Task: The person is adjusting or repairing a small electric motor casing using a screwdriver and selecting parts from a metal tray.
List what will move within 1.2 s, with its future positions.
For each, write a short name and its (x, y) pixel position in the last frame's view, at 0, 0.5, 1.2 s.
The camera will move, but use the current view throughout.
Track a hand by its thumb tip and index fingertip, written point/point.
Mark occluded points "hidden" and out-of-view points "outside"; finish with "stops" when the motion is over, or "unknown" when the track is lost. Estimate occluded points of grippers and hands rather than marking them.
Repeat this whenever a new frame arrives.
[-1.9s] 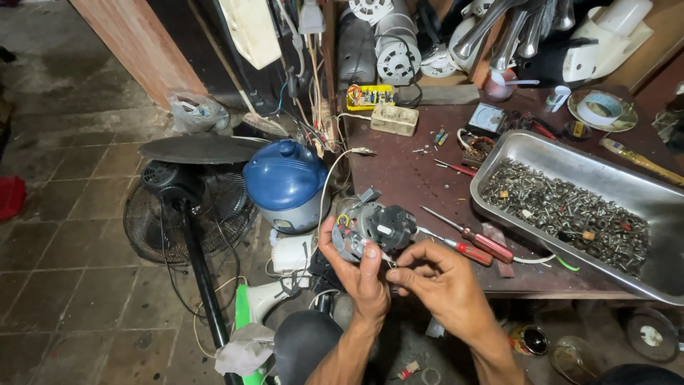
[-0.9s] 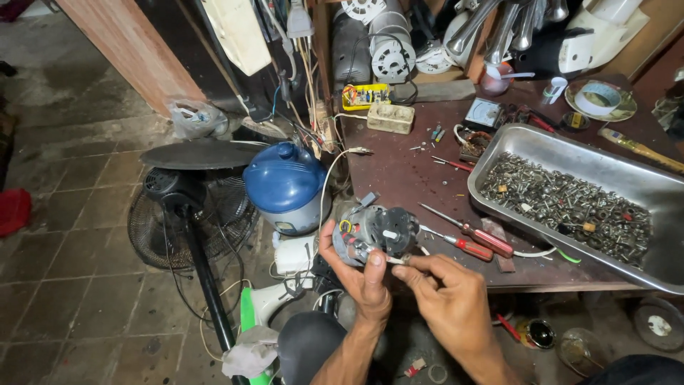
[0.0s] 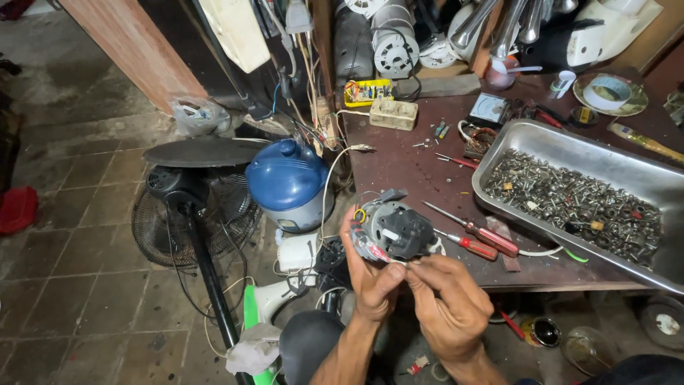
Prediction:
small grey and black electric motor: (390, 230) (402, 233) (366, 223)
left hand: (397, 267)/(356, 206) (405, 275)/(362, 198) (365, 260)/(339, 197)
right hand: (408, 271)/(416, 268) (414, 276)/(423, 272) (559, 237)/(552, 240)

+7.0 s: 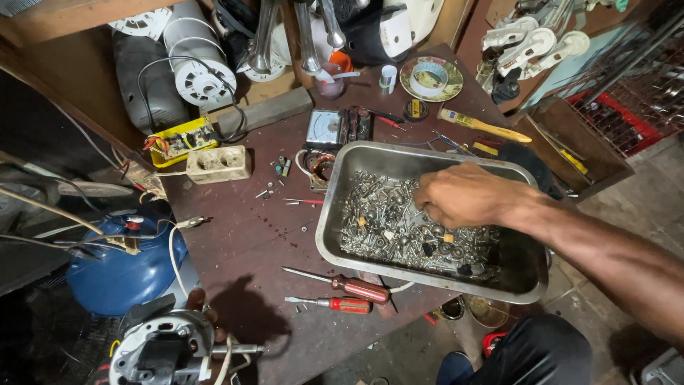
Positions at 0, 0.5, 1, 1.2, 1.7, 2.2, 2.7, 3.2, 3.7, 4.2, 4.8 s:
small grey and black electric motor: hidden hidden (189, 340) (197, 330) (179, 362) (182, 354) (194, 352) (195, 363) (200, 356) (191, 360) (184, 367)
right hand: (432, 210)/(424, 216) (410, 212)/(410, 214) (419, 209)/(414, 200) (386, 287)/(382, 276) outside (238, 368)/(241, 359) (249, 378)/(247, 367) outside outside outside/(241, 382) outside

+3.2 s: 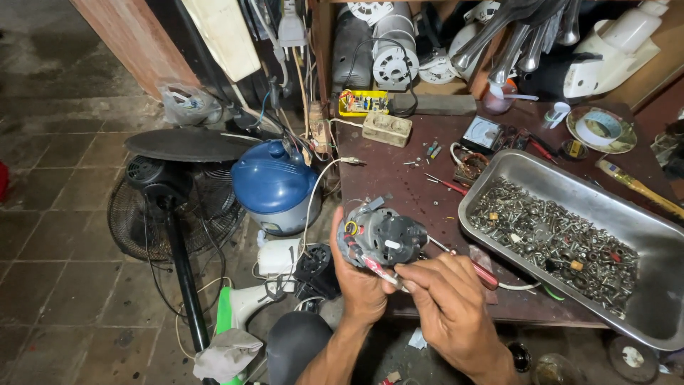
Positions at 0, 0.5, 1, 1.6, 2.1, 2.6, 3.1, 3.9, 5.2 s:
small grey and black electric motor: (382, 236) (381, 236) (375, 235) (373, 236) (374, 227) (372, 225) (382, 229) (369, 225) (386, 225)
long screwdriver with dark red handle: (479, 272) (479, 272) (479, 272) (479, 272) (479, 272) (479, 272) (479, 272) (453, 248) (447, 260)
left hand: (396, 291)/(338, 212) (394, 281)/(338, 213) (387, 272)/(330, 217) (383, 268)/(329, 216) (372, 244)/(341, 215) (372, 252)/(339, 213) (382, 266)/(347, 198) (376, 257)/(347, 203) (389, 252)/(371, 203)
right hand: (409, 283)/(398, 271) (409, 279)/(401, 271) (405, 276)/(402, 267) (399, 276)/(402, 266) (401, 245)/(408, 254) (386, 256)/(390, 254) (409, 270)/(395, 255) (474, 272)/(460, 242) (468, 287)/(459, 262)

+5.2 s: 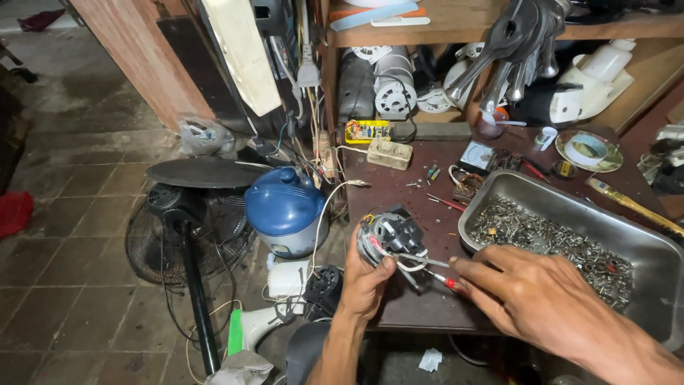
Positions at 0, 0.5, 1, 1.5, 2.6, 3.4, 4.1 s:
small grey and black electric motor: (390, 237) (404, 238) (407, 219) (409, 212) (409, 219) stops
long screwdriver with dark red handle: (445, 265) (466, 254) (470, 235) (469, 225) (464, 241) (465, 245) (463, 248)
left hand: (393, 261)/(376, 219) (416, 266)/(383, 212) (420, 244)/(384, 190) (414, 229)/(386, 192) (428, 250)/(387, 195) (429, 255)/(384, 193) (433, 257)/(386, 192)
right hand: (465, 290)/(456, 268) (496, 273)/(484, 258) (485, 247)/(497, 234) (483, 227)/(494, 230) (472, 248)/(494, 253) (473, 257)/(497, 254) (475, 254)/(502, 272)

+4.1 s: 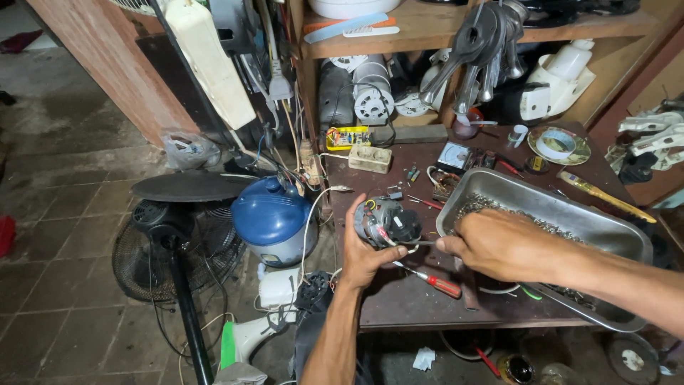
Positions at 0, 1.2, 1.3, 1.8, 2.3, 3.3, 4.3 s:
small grey and black electric motor: (386, 222) (384, 224) (385, 226) (380, 228) (366, 229) (371, 232) (361, 271)
long screwdriver with dark red handle: (434, 244) (441, 251) (445, 252) (430, 256) (415, 269) (431, 279) hidden
left hand: (408, 254)/(362, 195) (404, 255)/(358, 195) (405, 257)/(359, 196) (370, 233)/(358, 201) (351, 218)/(346, 202) (361, 221)/(354, 204) (327, 259)/(375, 234)
right hand: (444, 249)/(471, 264) (455, 266)/(464, 265) (448, 268)/(460, 275) (474, 275)/(441, 252) (416, 275)/(420, 285) (424, 276)/(429, 291) (391, 206)/(379, 201)

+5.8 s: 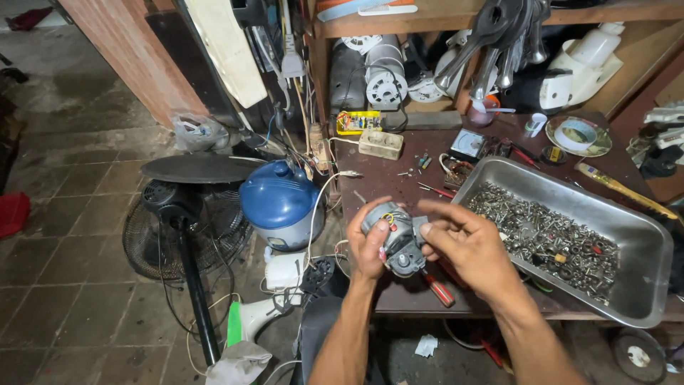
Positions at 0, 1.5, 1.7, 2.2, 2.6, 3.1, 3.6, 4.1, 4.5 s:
left hand: (384, 225)/(389, 196) (387, 228)/(383, 200) (392, 230)/(387, 202) (380, 230)/(384, 203) (380, 229)/(384, 203) (383, 231)/(379, 201) (422, 256)/(381, 196) (364, 224)/(364, 191) (348, 221)/(366, 195)
right hand: (423, 232)/(421, 207) (420, 269)/(412, 259) (424, 268)/(408, 262) (440, 240)/(432, 230) (430, 241)/(424, 229) (429, 237)/(427, 228) (428, 221)/(428, 217) (384, 209)/(380, 200) (372, 215)/(367, 213)

